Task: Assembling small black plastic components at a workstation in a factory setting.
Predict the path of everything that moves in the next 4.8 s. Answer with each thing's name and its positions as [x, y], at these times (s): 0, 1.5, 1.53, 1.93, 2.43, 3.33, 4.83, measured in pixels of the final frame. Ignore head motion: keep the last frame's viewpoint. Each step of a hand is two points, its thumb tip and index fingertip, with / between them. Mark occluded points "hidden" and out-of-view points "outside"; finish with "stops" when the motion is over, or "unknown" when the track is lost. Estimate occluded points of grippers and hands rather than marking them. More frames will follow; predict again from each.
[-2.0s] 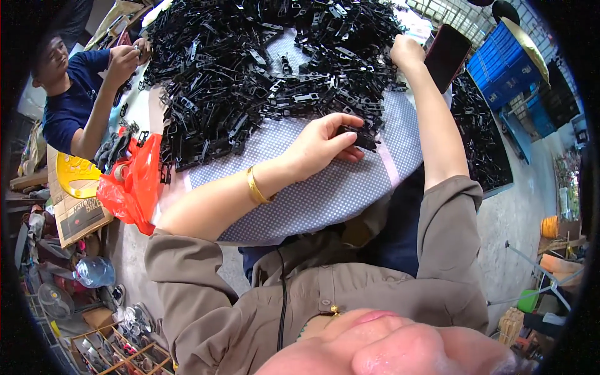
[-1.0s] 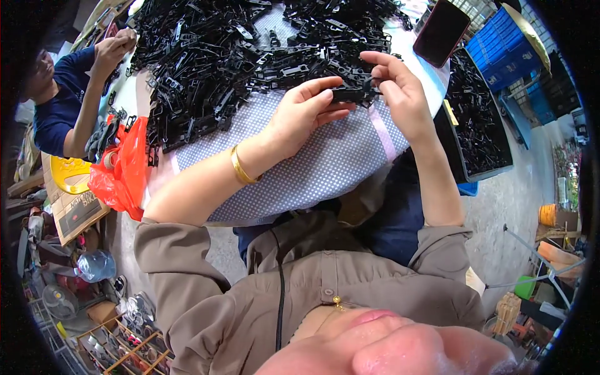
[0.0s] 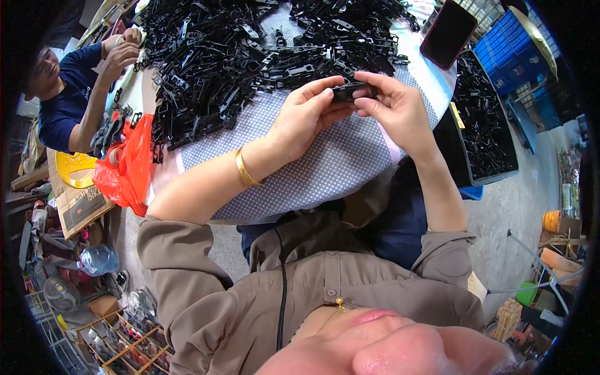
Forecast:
black plastic buckle body: [350, 92] [378, 179] [376, 187] hidden hidden hidden hidden
black plastic buckle body: hidden hidden hidden [264, 52] [306, 68] [337, 89] [354, 105]
black slotted plastic lever: hidden hidden hidden [371, 94] [359, 89] [347, 90] hidden
left hand: [328, 89]/[343, 80] [365, 195]/[382, 185] [362, 193]/[381, 182] [257, 55]/[267, 45] [322, 71]/[316, 58] [320, 79]/[335, 77] [337, 94]/[357, 91]
right hand: [360, 101]/[356, 76] [399, 84]/[396, 77] [396, 88]/[392, 80] [385, 104]/[385, 97] [369, 96]/[359, 77] [360, 97]/[358, 84] [351, 24]/[356, 22]

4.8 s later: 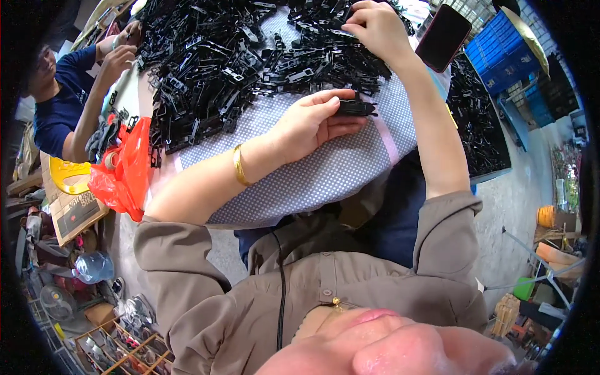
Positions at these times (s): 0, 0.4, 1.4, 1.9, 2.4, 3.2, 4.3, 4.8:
small black plastic clip: hidden hidden [379, 108] [363, 104] [362, 108] hidden hidden hidden
black plastic buckle body: hidden hidden hidden hidden hidden hidden [280, 52] [349, 128]
left hand: [336, 98]/[354, 95] [333, 98]/[352, 96] [338, 103]/[350, 95] [338, 106]/[347, 91] [336, 108]/[338, 87] [351, 122]/[354, 90] [271, 54]/[268, 46] [332, 164]/[340, 151]
right hand: [348, 29]/[353, 27] [364, 89]/[361, 66] [381, 100]/[378, 84] [361, 99]/[367, 95] [354, 106]/[364, 103] [374, 111]/[365, 107] [378, 99]/[381, 90] [387, 100]/[393, 96]

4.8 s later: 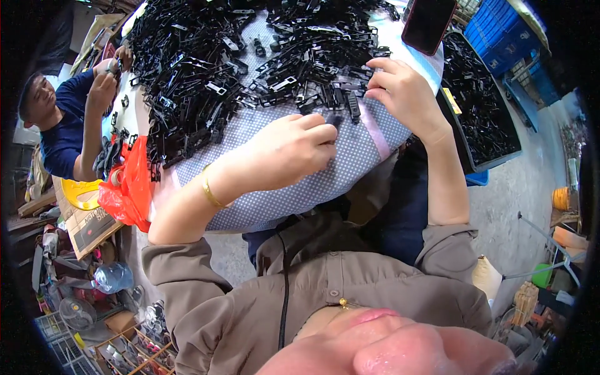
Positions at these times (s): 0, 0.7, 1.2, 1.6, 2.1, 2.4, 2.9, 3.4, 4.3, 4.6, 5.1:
black plastic buckle body: [333, 125] [318, 105] [331, 113] [320, 97] [322, 98] [322, 90] [326, 98] [327, 104] [323, 100] [342, 115] hidden
black slotted plastic lever: hidden [376, 95] [380, 88] [334, 92] hidden hidden hidden hidden hidden hidden hidden
small black plastic clip: hidden hidden hidden hidden hidden hidden [367, 92] [347, 103] hidden hidden hidden
left hand: [319, 164]/[326, 150] [320, 116]/[314, 102] [326, 120]/[331, 101] [315, 106]/[320, 85] [317, 107]/[320, 83] [313, 97]/[317, 76] [303, 92]/[317, 84] [320, 107]/[322, 88] [318, 103]/[321, 79] [322, 95]/[330, 73] [251, 52]/[265, 42]
right hand: [374, 91]/[380, 86] [389, 88]/[376, 76] [375, 92]/[375, 81] [343, 89]/[341, 88] [338, 97]/[346, 101] [337, 98]/[368, 98] [365, 99]/[353, 66] [337, 101]/[335, 93] [339, 113]/[334, 100] [363, 131]/[362, 130] [356, 103]/[357, 95]

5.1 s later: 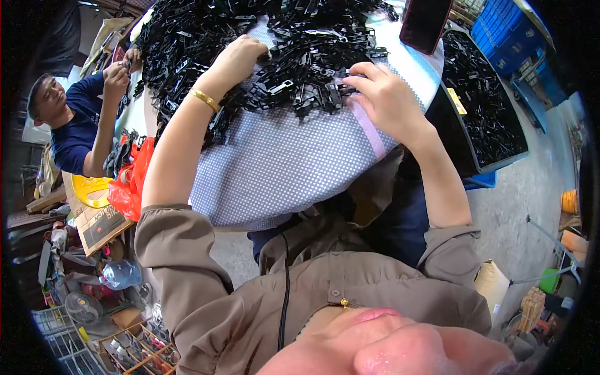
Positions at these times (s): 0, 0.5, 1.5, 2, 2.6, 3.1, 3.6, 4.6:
black plastic buckle body: [263, 56] [314, 85] [316, 95] [339, 113] [319, 97] [322, 100] [316, 102] hidden
black slotted plastic lever: [347, 89] [332, 86] [330, 94] hidden hidden hidden hidden hidden
small black plastic clip: hidden hidden hidden [361, 74] [337, 100] [333, 99] hidden hidden
left hand: [252, 57]/[265, 47] [298, 79]/[307, 71] [312, 99]/[318, 82] [322, 105]/[337, 98] [306, 98]/[317, 84] [310, 102]/[317, 86] [315, 105]/[312, 81] [276, 44]/[261, 43]
right hand: [352, 104]/[353, 97] [344, 93]/[334, 86] [330, 104]/[337, 90] [365, 55]/[369, 52] [341, 91]/[333, 87] [338, 89]/[336, 87] [331, 106]/[332, 92] [360, 77]/[364, 73]

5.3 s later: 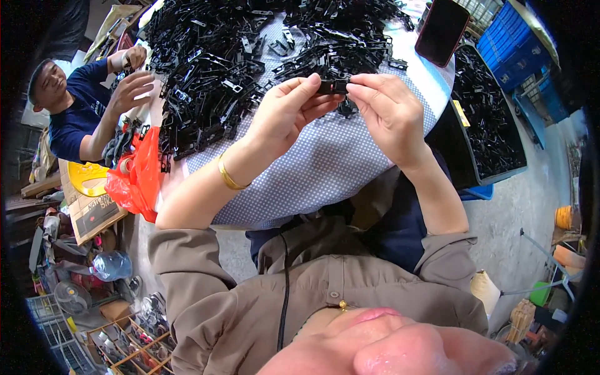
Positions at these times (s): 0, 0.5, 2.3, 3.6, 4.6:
black plastic buckle body: [330, 87] [334, 92] [346, 101] [371, 202] hidden
left hand: [313, 75]/[325, 85] [316, 81]/[327, 90] [330, 94]/[345, 89] [360, 208]/[376, 194] [290, 39]/[284, 29]
right hand: [357, 97]/[355, 88] [363, 108]/[352, 94] [362, 110]/[357, 90] [362, 109]/[363, 93] [381, 103]/[379, 80]

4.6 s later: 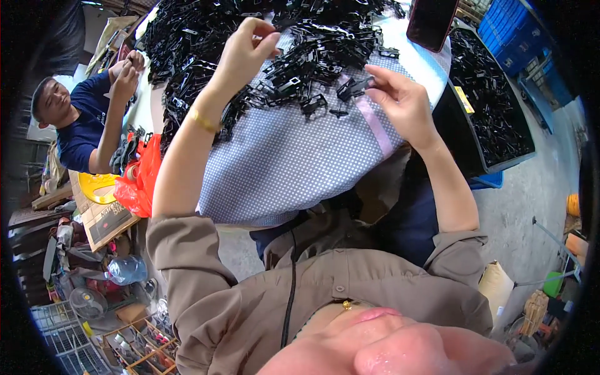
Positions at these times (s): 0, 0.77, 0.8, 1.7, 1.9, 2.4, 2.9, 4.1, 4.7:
black plastic buckle body: [279, 27] [329, 109] [329, 108] [340, 113] [340, 102] [327, 101] [333, 103] hidden hidden
black slotted plastic lever: [358, 86] [346, 108] [346, 108] hidden hidden hidden hidden hidden hidden
small black plastic clip: hidden hidden hidden [270, 49] [283, 33] [333, 99] hidden hidden hidden
left hand: [275, 38]/[268, 29] [329, 116]/[335, 97] [330, 116]/[336, 96] [340, 111]/[349, 103] [324, 93]/[340, 91] [318, 96]/[334, 87] [329, 102]/[335, 85] [259, 45]/[243, 42] [321, 78]/[329, 81]
right hand: [371, 93]/[367, 70] [354, 113]/[349, 99] [353, 114]/[349, 100] [269, 52]/[266, 34] [286, 32]/[275, 23] [337, 92]/[337, 86] [346, 90]/[341, 80] [355, 98]/[358, 87] [348, 103]/[348, 93]

